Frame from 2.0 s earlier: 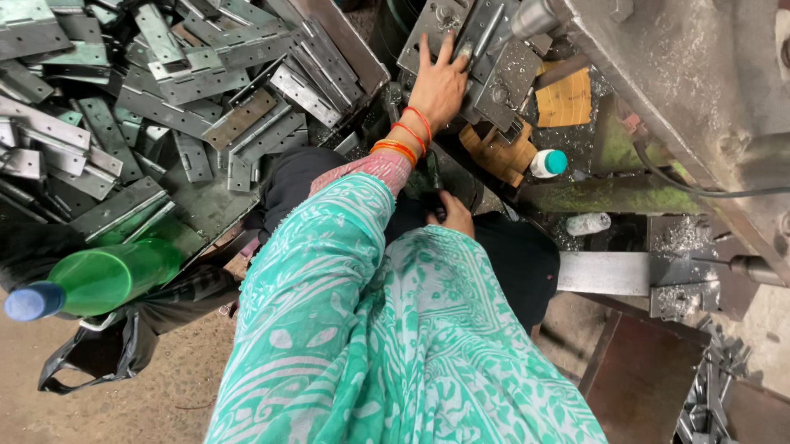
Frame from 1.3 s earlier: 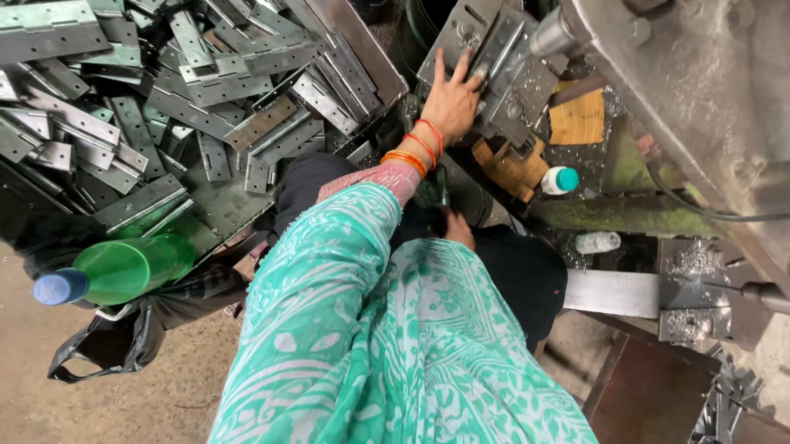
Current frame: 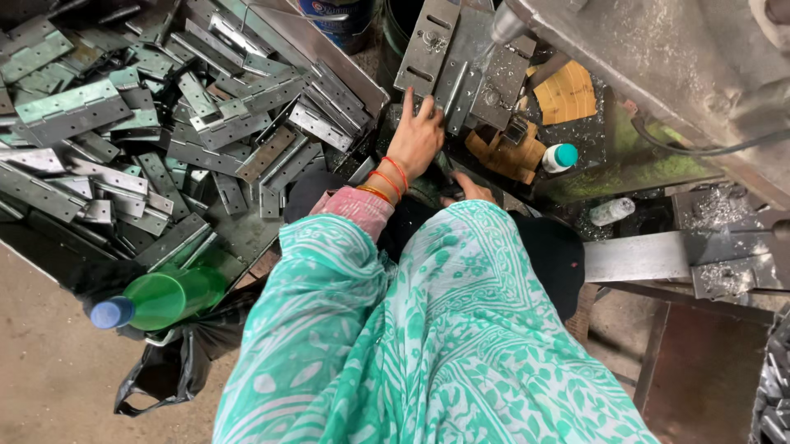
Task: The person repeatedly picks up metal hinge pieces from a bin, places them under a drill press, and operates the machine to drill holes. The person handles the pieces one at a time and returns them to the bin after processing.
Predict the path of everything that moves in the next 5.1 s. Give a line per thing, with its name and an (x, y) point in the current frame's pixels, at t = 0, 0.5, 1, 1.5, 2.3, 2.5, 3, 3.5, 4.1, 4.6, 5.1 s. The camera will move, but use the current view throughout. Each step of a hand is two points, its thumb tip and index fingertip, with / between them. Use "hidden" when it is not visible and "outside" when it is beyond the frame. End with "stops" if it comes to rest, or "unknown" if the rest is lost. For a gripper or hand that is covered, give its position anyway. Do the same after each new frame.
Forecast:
steel hinge: (457, 91) (464, 92) (467, 83) (476, 90) (476, 88) (478, 84) (492, 85) (489, 102) (506, 130) (453, 89) (460, 78)
drill press lever with black knob: (452, 191) (473, 213) stops
left hand: (433, 140)/(429, 132) (439, 129)/(439, 127) (441, 121)/(441, 115) (446, 129)/(445, 123) (452, 119)/(450, 113) (455, 121)/(451, 116) (461, 113)/(470, 85) (469, 95)/(466, 84) (470, 114)/(484, 102) (428, 83)/(432, 59) (444, 126)/(441, 103)
right hand: (442, 204)/(451, 175) (534, 222)/(551, 195) outside outside (594, 370)/(539, 322) (564, 326)/(543, 290) (582, 199)/(651, 168) (513, 177)/(533, 145) (522, 157)/(531, 143) (453, 138)/(451, 114) (451, 183)/(464, 154)

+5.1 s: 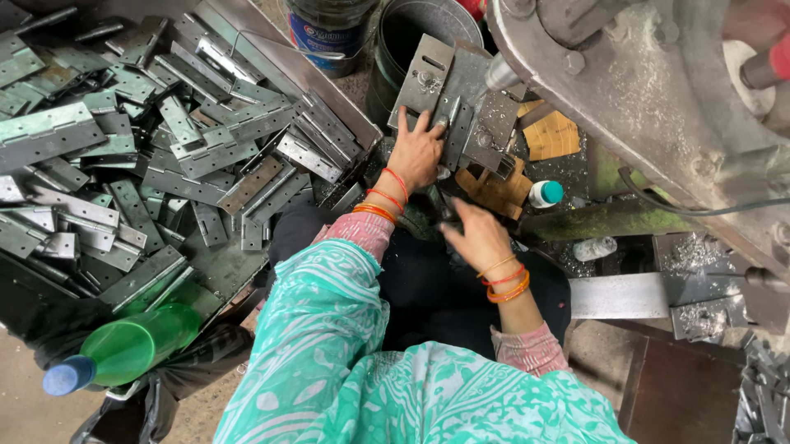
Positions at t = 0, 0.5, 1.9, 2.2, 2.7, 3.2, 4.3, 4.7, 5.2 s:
steel hinge: (452, 123) (463, 117) (467, 85) (469, 84) (472, 75) (468, 76) (471, 67) stops
brownish steel hinge: (249, 185) (249, 185) (249, 185) (249, 185) (249, 185) (249, 185) (263, 178) (262, 156) (367, 141)
drill press lever with black knob: (454, 242) (436, 261) (432, 251) (441, 244) (445, 248) (446, 250) (448, 227) (448, 230) (439, 229)
left hand: (435, 168)/(434, 146) (440, 161)/(441, 145) (453, 131)/(445, 125) (454, 127)/(443, 123) (454, 123)/(447, 117) (454, 127)/(444, 124) (269, 178)/(261, 160) (241, 148)/(234, 125) (344, 110)/(328, 84)
right hand: (443, 228)/(455, 199) (429, 266)/(439, 238) (424, 259)/(432, 233) (437, 257)/(444, 231) (436, 257)/(440, 229) (442, 260)/(447, 234) (434, 238)/(441, 216) stops

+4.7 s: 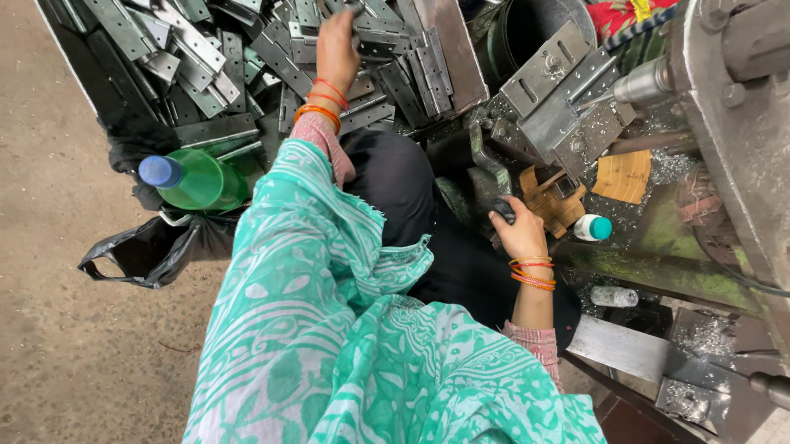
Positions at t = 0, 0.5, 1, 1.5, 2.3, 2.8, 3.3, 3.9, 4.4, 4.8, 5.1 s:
brownish steel hinge: (360, 59) (484, 91) (575, 110) (582, 100) (575, 97) (582, 86) (591, 87) (601, 84) (614, 68) (589, 83) (568, 118)
drill press lever with black knob: (504, 211) (501, 207) (507, 207) (499, 208) (500, 204) (463, 232) (501, 211) (491, 222) (470, 230) (492, 210) (497, 211)
left hand: (345, 41)/(352, 14) (470, 47)/(470, 14) (536, 145)/(539, 115) (523, 141)/(535, 124) (530, 138)/(529, 131) (545, 121)/(539, 116) (548, 121)/(546, 119) (555, 119)/(549, 111) (567, 107)/(560, 102) (542, 122)/(535, 119) (523, 147)/(525, 135)
right hand: (493, 212)/(505, 197) (491, 211)/(500, 197) (496, 212)/(506, 195) (489, 216)/(505, 198) (492, 211)/(506, 194) (456, 235)/(471, 215) (494, 218)/(508, 202) (481, 227)/(500, 206) (453, 238)/(471, 218) (485, 221)/(499, 200) (487, 218)/(500, 201)

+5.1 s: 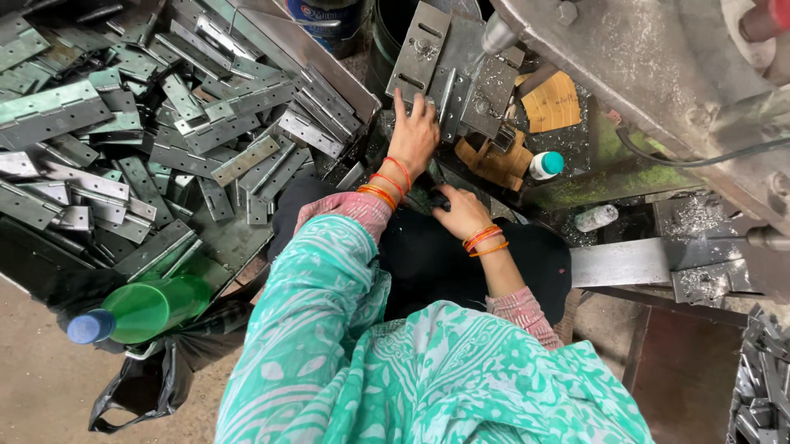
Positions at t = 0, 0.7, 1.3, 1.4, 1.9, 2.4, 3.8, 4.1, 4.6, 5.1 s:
brownish steel hinge: (447, 96) (490, 116) (450, 103) (453, 101) (460, 88) (464, 71) (468, 41) (471, 43) (474, 36) (464, 41)
drill press lever with black knob: (439, 200) (461, 213) (461, 213) (461, 213) (432, 232) (438, 224) (435, 223) (441, 211) (431, 227) (440, 191)
left hand: (432, 134)/(429, 122) (455, 99)/(462, 83) (441, 143)/(432, 121) (441, 133)/(436, 119) (439, 115)/(439, 108) (448, 104)/(441, 100) (451, 88)/(440, 90) (454, 88)/(443, 87) (454, 86)/(449, 79) (284, 159)/(273, 142)
right hand: (435, 210)/(440, 189) (497, 133)/(506, 123) (455, 155)/(458, 123) (455, 177)/(460, 149) (425, 239)/(433, 211) (429, 235)/(439, 208) (430, 226)/(437, 204) (439, 220)/(444, 196) (426, 235)/(429, 215) (434, 197)/(438, 177)

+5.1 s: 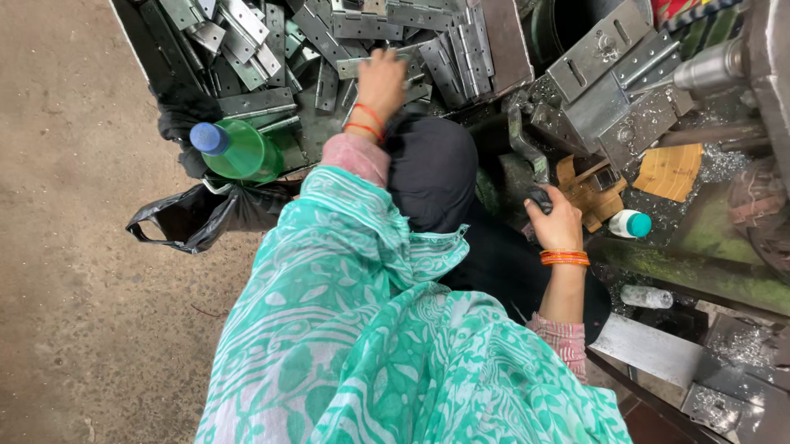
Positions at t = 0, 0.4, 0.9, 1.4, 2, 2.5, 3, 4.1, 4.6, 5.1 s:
tan steel hinge: (368, 65) (372, 66) (354, 54) (356, 41) (365, 24) (559, 59) (612, 118) (625, 113) (635, 95) (648, 83)
drill press lever with black knob: (539, 200) (538, 201) (536, 198) (537, 201) (538, 203) (540, 210) (543, 216) (509, 231) (504, 229) (518, 215)
left hand: (403, 86)/(403, 64) (373, 71)/(379, 52) (352, 66)/(356, 43) (359, 69)/(363, 51) (370, 62)/(375, 39) (557, 77)/(562, 47) (571, 169)/(589, 150) (572, 153)/(591, 126) (596, 121)/(595, 115) (611, 111)/(608, 104)
right hand: (530, 201)/(542, 186) (525, 202)/(537, 187) (524, 201)/(535, 186) (525, 204)/(536, 188) (525, 206)/(536, 191) (526, 218)/(539, 201) (529, 225)/(545, 207) (501, 235)/(521, 215) (491, 231)/(508, 212) (505, 225)/(526, 208)

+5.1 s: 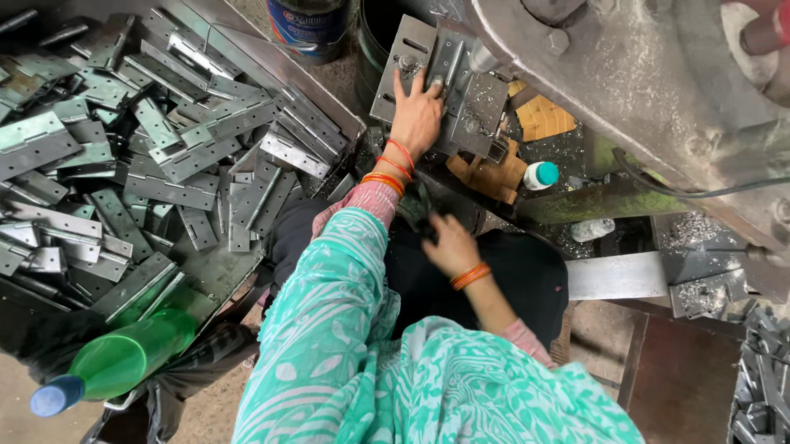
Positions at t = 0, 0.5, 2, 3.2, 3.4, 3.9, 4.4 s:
tan steel hinge: (452, 69) (453, 64) (452, 135) (445, 114) (446, 111) (449, 100) (452, 91)
drill press lever with black knob: (428, 229) (432, 221) (443, 208) (445, 221) (434, 247) (435, 234) (436, 240)
left hand: (440, 106)/(436, 101) (438, 112)/(432, 103) (434, 156)/(442, 133) (422, 149)/(426, 136) (424, 148)/(426, 138) (429, 136)/(427, 131) (432, 131)/(431, 126)
right hand: (424, 243)/(432, 218) (428, 235)/(435, 210) (436, 215)/(450, 187) (435, 228)/(445, 196) (428, 262)/(433, 230) (431, 246)/(440, 222) (430, 251)/(438, 226)

